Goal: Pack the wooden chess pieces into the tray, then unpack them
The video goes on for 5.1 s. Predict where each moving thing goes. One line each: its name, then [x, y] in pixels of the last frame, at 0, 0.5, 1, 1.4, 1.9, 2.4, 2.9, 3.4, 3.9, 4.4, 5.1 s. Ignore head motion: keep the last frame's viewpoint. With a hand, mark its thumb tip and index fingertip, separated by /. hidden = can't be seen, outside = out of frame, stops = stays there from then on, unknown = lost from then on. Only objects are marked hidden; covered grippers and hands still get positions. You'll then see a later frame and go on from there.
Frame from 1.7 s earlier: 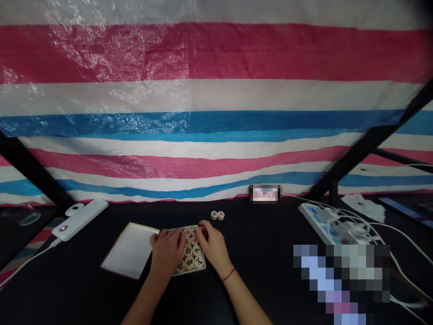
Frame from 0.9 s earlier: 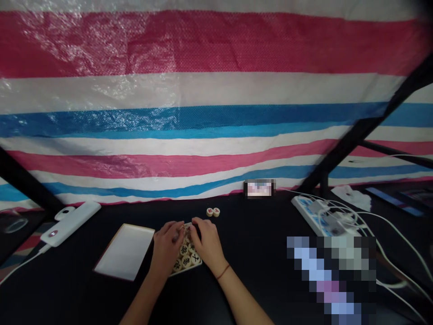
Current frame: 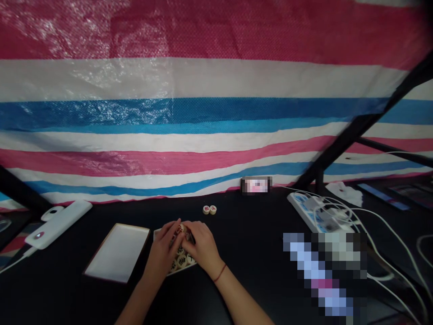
round wooden chess piece: [183, 229] [222, 210] [219, 212] [219, 212] hidden hidden hidden hidden hidden hidden hidden
round wooden chess piece: [179, 230] [170, 222] [174, 229] [194, 221] [220, 210] stops
round wooden chess piece: hidden hidden hidden hidden hidden hidden hidden hidden [187, 234] [229, 211] [225, 213]
left hand: [180, 233]/[181, 221] [171, 228]/[170, 217] [175, 232]/[178, 221] [181, 238]/[184, 222] [173, 233]/[179, 228] [173, 233]/[178, 228] [176, 232]/[180, 228] [185, 228]/[189, 225] [184, 232]/[191, 227] [180, 231]/[181, 221] [186, 235]/[188, 225]
right hand: [183, 236]/[180, 228] [223, 210]/[224, 208] [202, 220]/[200, 213] [197, 224]/[193, 219] [219, 214]/[219, 207] [219, 213]/[219, 211] [200, 221]/[200, 216] [190, 227]/[188, 226] [187, 237]/[185, 228] [228, 213]/[229, 209] [226, 213]/[228, 208]

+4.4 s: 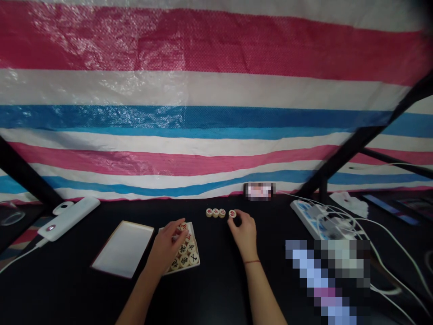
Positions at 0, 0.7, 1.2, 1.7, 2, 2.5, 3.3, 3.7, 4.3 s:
round wooden chess piece: [183, 227] [187, 232] [196, 231] [227, 214] stops
left hand: [184, 230]/[185, 220] [190, 234]/[191, 225] [193, 239]/[195, 229] [191, 235]/[194, 230] [189, 235]/[192, 230] [189, 234]/[193, 231] [173, 233]/[174, 236] [165, 234]/[165, 241] [171, 236]/[171, 244]
right hand: [231, 216]/[232, 212] [229, 215]/[231, 211] [197, 231]/[196, 226] [229, 215]/[229, 209] [229, 218]/[231, 209] [229, 217]/[228, 213] [191, 231]/[186, 231] [193, 228]/[193, 239] [195, 226]/[194, 239]

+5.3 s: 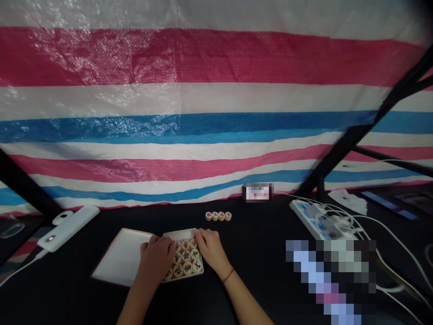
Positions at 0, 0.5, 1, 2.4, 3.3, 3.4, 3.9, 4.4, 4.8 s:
round wooden chess piece: hidden hidden [186, 236] [208, 226] [207, 224] [207, 224] hidden hidden hidden
round wooden chess piece: hidden hidden [180, 234] [180, 234] [215, 223] [215, 222] [208, 224] stops
left hand: [170, 243]/[172, 249] [168, 245]/[173, 243] [182, 233]/[182, 228] [185, 235]/[183, 223] [192, 243]/[195, 230] [190, 242]/[195, 231] stops
right hand: [196, 229]/[197, 244] [196, 230]/[197, 244] [189, 244]/[186, 228] [212, 229]/[208, 227] [212, 223]/[210, 220] [213, 222]/[212, 220] [209, 227]/[208, 223] stops

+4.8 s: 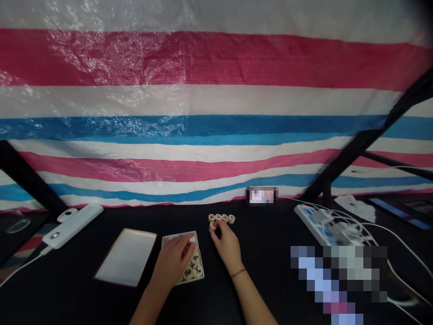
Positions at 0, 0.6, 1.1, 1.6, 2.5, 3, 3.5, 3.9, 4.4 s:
round wooden chess piece: hidden hidden hidden hidden [194, 242] [222, 228] [220, 229] [220, 229] hidden
round wooden chess piece: hidden hidden hidden hidden [189, 239] [182, 230] [195, 241] [225, 225] [220, 227]
left hand: [193, 244]/[196, 236] [177, 240]/[178, 243] [170, 240]/[171, 249] [177, 244]/[177, 250] [190, 239]/[191, 236] [181, 228]/[182, 225] [191, 249]/[198, 234] [191, 243]/[190, 222] [185, 241]/[188, 227]
right hand: [213, 230]/[212, 226] [196, 239]/[193, 237] [195, 238]/[194, 250] [195, 237]/[195, 250] [192, 245]/[190, 237] [223, 231]/[222, 227] [192, 246]/[192, 242] [222, 227]/[224, 225] [220, 232]/[220, 229]

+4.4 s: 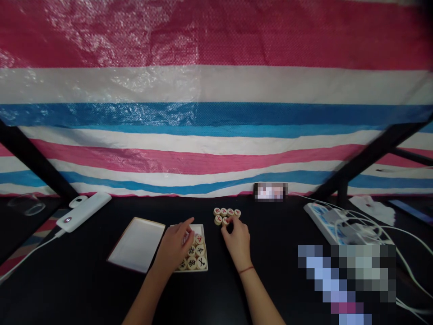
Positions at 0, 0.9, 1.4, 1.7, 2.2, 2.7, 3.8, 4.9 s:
round wooden chess piece: hidden hidden hidden [202, 235] [204, 235] [236, 225] [232, 222] hidden
round wooden chess piece: hidden hidden hidden [197, 234] [200, 237] [195, 231] [198, 235] [233, 221]
left hand: [191, 232]/[194, 219] [189, 236]/[190, 239] [193, 232]/[195, 224] [199, 234]/[204, 227] [201, 240]/[205, 226] [196, 235]/[197, 223] [199, 239]/[203, 226] [201, 240]/[203, 227]
right hand: [226, 225]/[226, 223] [201, 233]/[197, 239] [201, 236]/[198, 225] [201, 239]/[196, 230] [203, 239]/[198, 229] [235, 227]/[232, 221] [223, 223]/[222, 223] [235, 224]/[233, 220]

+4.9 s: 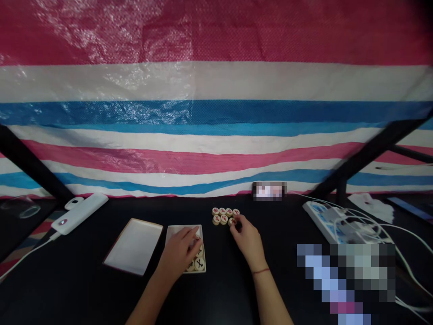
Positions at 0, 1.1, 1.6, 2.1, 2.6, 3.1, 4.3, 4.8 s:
round wooden chess piece: hidden hidden [197, 239] [201, 233] [226, 217] [241, 224] hidden hidden
left hand: [199, 241]/[202, 228] [196, 240]/[197, 238] [196, 239]/[198, 239] [197, 236]/[203, 227] [191, 233]/[194, 223] [188, 233]/[194, 222] [197, 240]/[204, 226] [195, 240]/[202, 225]
right hand: [234, 224]/[232, 220] [203, 232]/[197, 231] [206, 228]/[197, 230] [201, 238]/[198, 228] [226, 221]/[224, 211] [241, 225]/[242, 221] [242, 223]/[239, 217] [240, 225]/[239, 221]

